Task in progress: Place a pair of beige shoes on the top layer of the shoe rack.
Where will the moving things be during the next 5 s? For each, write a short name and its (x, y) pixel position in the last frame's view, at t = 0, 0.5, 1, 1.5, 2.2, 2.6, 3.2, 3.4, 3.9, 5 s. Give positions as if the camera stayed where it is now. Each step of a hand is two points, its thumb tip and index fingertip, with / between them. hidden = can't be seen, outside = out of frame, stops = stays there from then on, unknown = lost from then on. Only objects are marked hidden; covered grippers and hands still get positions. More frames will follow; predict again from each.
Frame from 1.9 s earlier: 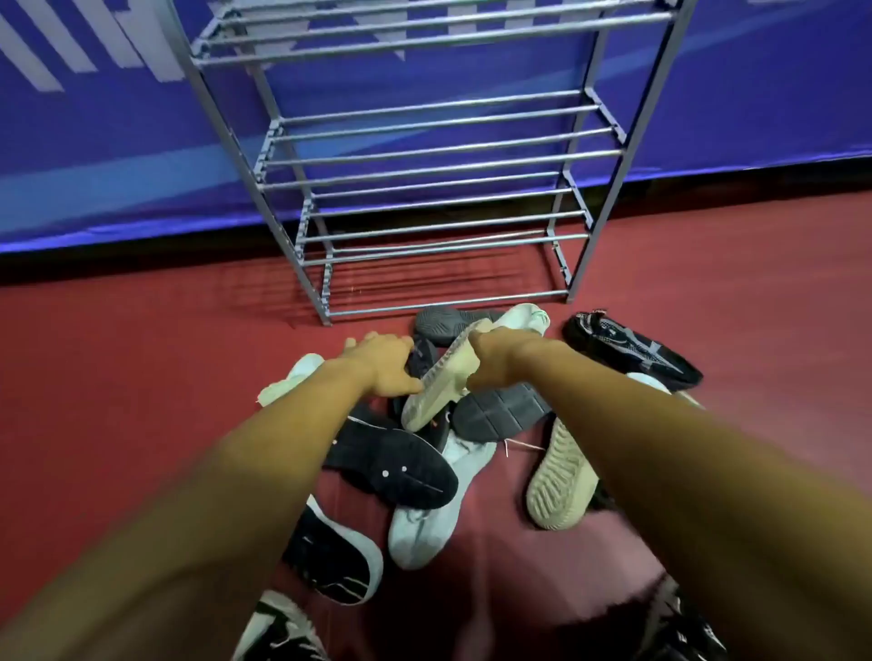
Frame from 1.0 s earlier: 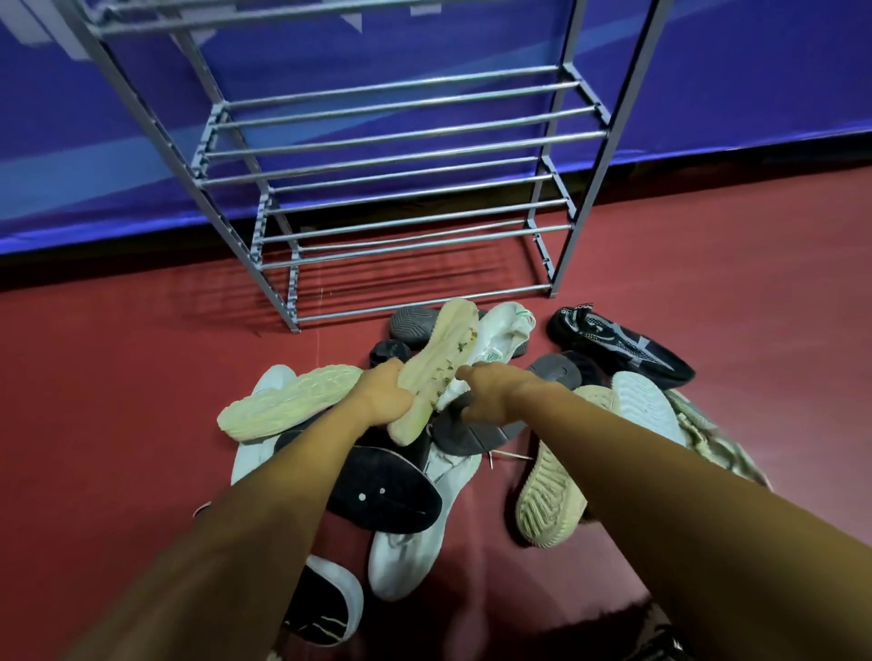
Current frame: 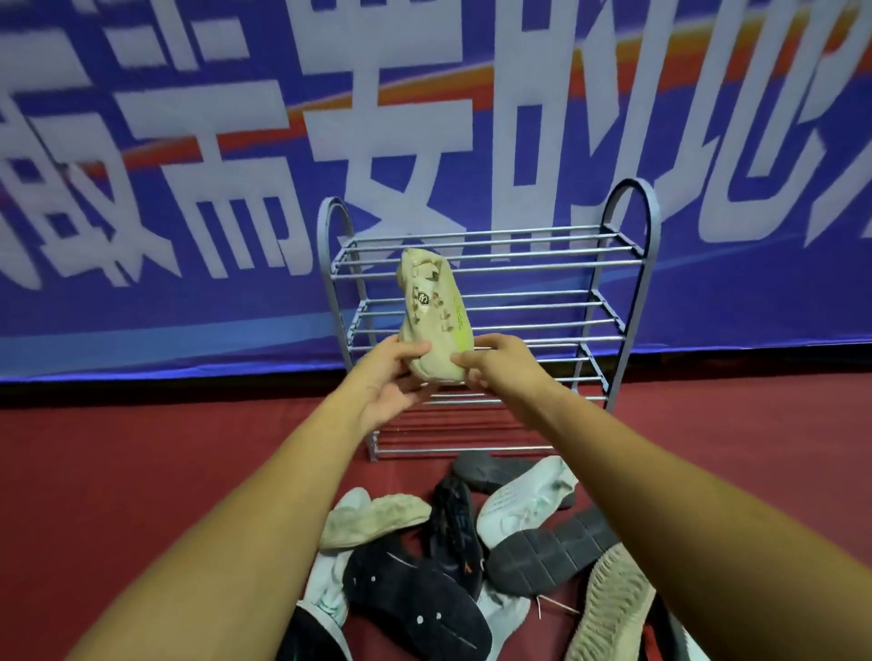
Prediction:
beige sneaker: (435, 313) (402, 275) (381, 264) (373, 256) (364, 250) stops
left hand: (432, 351)/(430, 339) (403, 310)/(400, 300) (380, 295)/(376, 289) (364, 274)/(363, 277) (365, 272)/(371, 289) (469, 386)/(462, 397) (552, 470)/(539, 469) (543, 501)/(533, 490) (580, 597)/(568, 575) (620, 635)/(580, 563)
right hand: (455, 359)/(459, 354) (422, 304)/(434, 294) (394, 296)/(402, 279) (385, 285)/(389, 269) (441, 325)/(441, 311) (518, 404)/(517, 399) (594, 494)/(596, 486) (597, 529)/(600, 509) (616, 587)/(619, 562) (627, 571)/(613, 552)

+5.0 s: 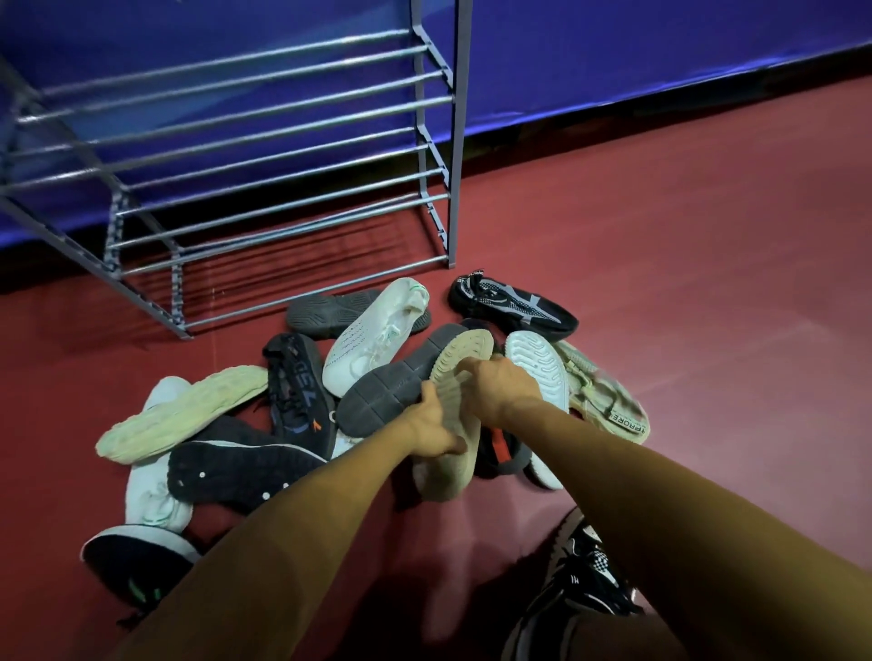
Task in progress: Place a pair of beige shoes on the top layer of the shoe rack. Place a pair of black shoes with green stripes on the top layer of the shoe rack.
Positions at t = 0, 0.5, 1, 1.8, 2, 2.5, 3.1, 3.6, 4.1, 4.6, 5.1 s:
beige sneaker: (454, 413) (330, 319) (56, 78) outside outside outside outside outside stops
black sneaker with green stripes: (245, 473) (245, 473) (245, 473) (245, 473) (245, 473) (245, 473) (245, 473) (245, 473) (245, 473) (245, 473) (271, 484)
left hand: (467, 446)/(430, 389) (318, 355)/(309, 306) outside/(35, 93) outside outside outside outside (103, 110)/(110, 124) (214, 301)/(207, 309) (232, 443)/(224, 439) (240, 470)/(239, 458)
right hand: (470, 389)/(458, 372) (349, 295)/(329, 249) outside/(101, 193) outside outside outside (25, 19)/outside (166, 185)/(157, 185) (265, 335)/(280, 336) (279, 446)/(292, 438) (304, 467)/(313, 455)

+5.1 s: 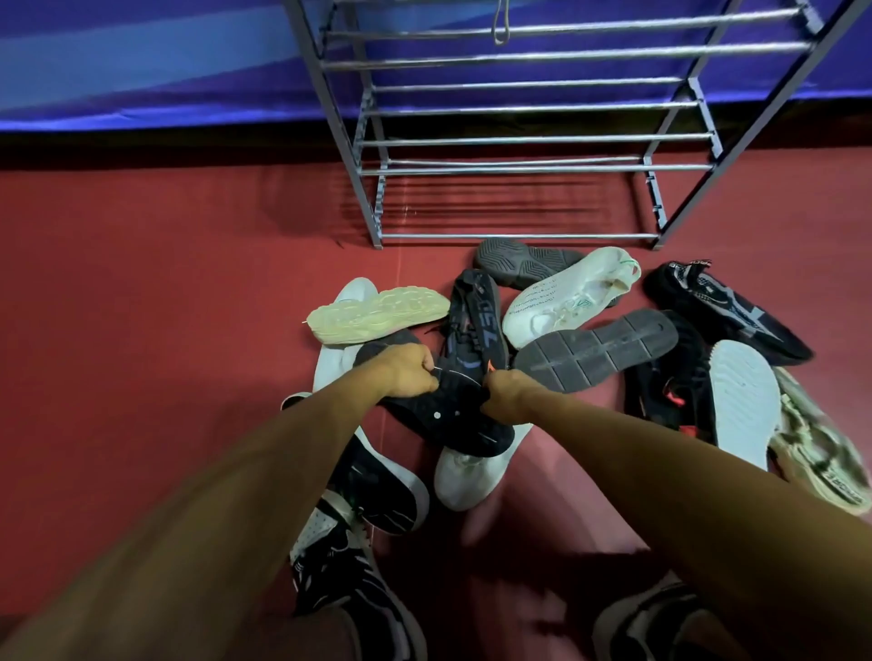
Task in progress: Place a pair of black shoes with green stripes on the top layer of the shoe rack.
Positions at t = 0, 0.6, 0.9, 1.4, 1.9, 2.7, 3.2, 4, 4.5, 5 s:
black sneaker with green stripes: (439, 406) (448, 352) (482, 277) (557, 15) outside outside outside outside outside outside
left hand: (435, 385)/(431, 374) (421, 365)/(424, 331) (465, 306)/(447, 280) (566, 58)/(506, 49) outside outside outside outside (506, 148)/(489, 165) (425, 358)/(410, 364)
right hand: (486, 404)/(489, 394) (508, 353)/(502, 334) (586, 246)/(568, 241) (601, 83)/outside (532, 43)/outside outside outside outside (490, 157)/(510, 184) (423, 371)/(447, 376)

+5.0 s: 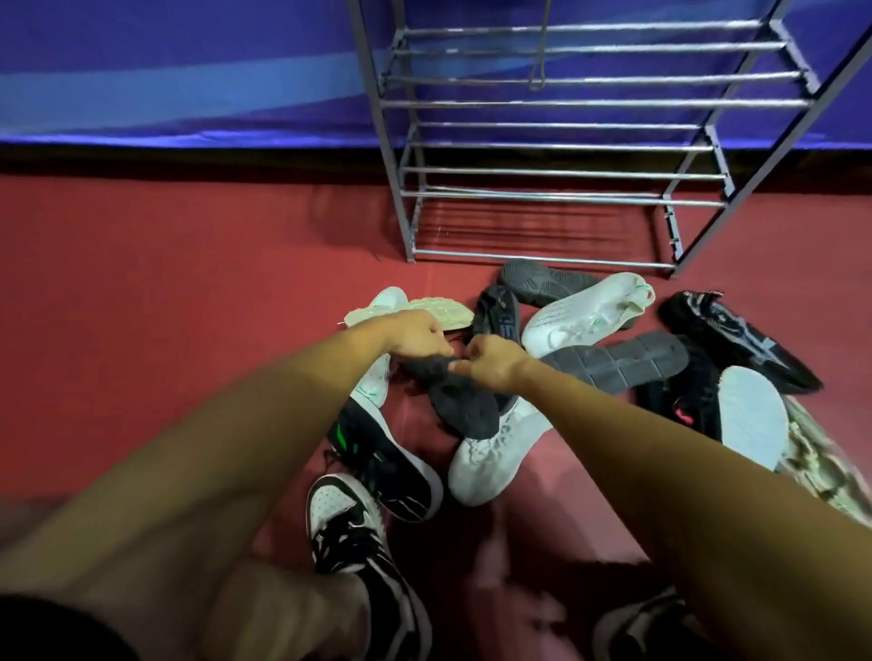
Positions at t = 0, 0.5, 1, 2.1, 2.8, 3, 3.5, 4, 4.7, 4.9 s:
black sneaker with green stripes: (384, 459) (384, 459) (371, 427) (541, 229) (654, 67) outside outside outside outside outside
left hand: (450, 354)/(436, 359) (387, 418)/(393, 414) (383, 422)/(397, 425) (486, 198)/(520, 190) (552, 114)/(582, 106) (604, 73)/(643, 51) outside outside outside outside
right hand: (448, 366)/(469, 372) (399, 422)/(414, 418) (405, 466)/(412, 449) (566, 185)/(583, 214) (752, 2)/(743, 20) (719, 16)/(739, 53) (751, 46)/(761, 47) outside outside outside

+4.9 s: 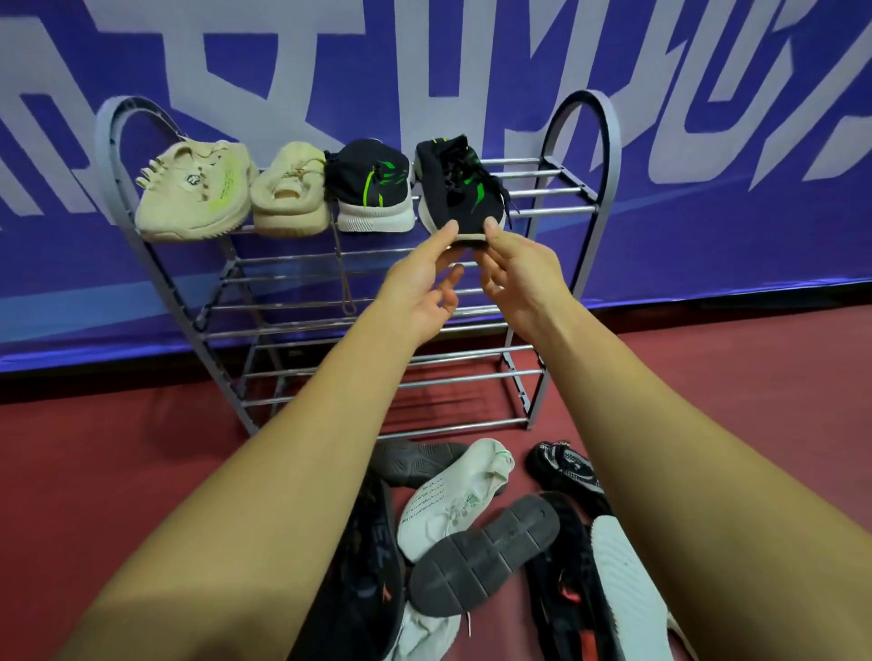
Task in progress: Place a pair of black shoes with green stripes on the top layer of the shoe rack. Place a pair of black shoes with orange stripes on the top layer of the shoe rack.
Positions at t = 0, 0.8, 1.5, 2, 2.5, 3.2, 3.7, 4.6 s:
black sneaker with orange stripes: (484, 555) (484, 555) (484, 555) (494, 551) (478, 526) (457, 483) (499, 399) (551, 187)
left hand: (463, 231)/(461, 240) (413, 310)/(413, 315) (435, 524)/(425, 512) (469, 623)/(458, 543) (458, 547)/(453, 539) (441, 498)/(439, 491) (469, 419)/(482, 411) (562, 223)/(553, 240)
right hand: (483, 224)/(472, 234) (450, 254)/(453, 276) (472, 504)/(482, 489) (507, 576)/(502, 553) (503, 519)/(493, 500) (501, 474)/(499, 426) (506, 369)/(523, 334) (591, 246)/(588, 251)

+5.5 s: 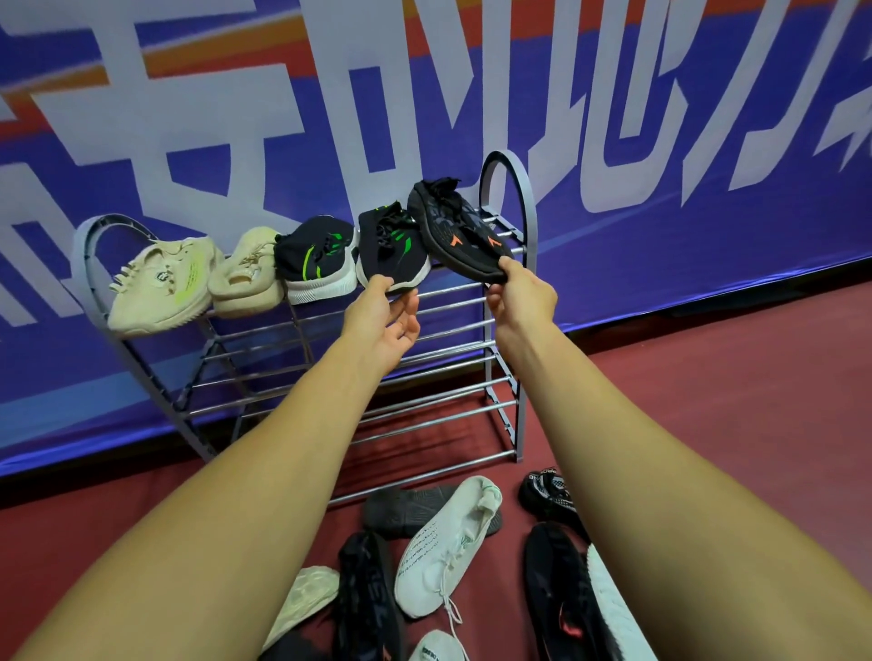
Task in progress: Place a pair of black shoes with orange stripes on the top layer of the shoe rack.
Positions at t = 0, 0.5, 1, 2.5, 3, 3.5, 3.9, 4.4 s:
black sneaker with orange stripes: (368, 597) (368, 597) (368, 597) (376, 603) (367, 599) (381, 522) (408, 465) (413, 444)
left hand: (400, 286)/(404, 287) (393, 282)/(396, 280) (390, 268)/(392, 287) (350, 604)/(347, 616) (357, 614)/(353, 620) (342, 523)/(334, 511) (339, 468)/(345, 431) (374, 458)/(354, 444)
right hand: (498, 267)/(493, 272) (487, 267)/(480, 272) (477, 255)/(471, 283) (374, 633)/(396, 628) (378, 639)/(389, 633) (381, 529)/(396, 527) (399, 465)/(397, 448) (441, 399)/(452, 381)

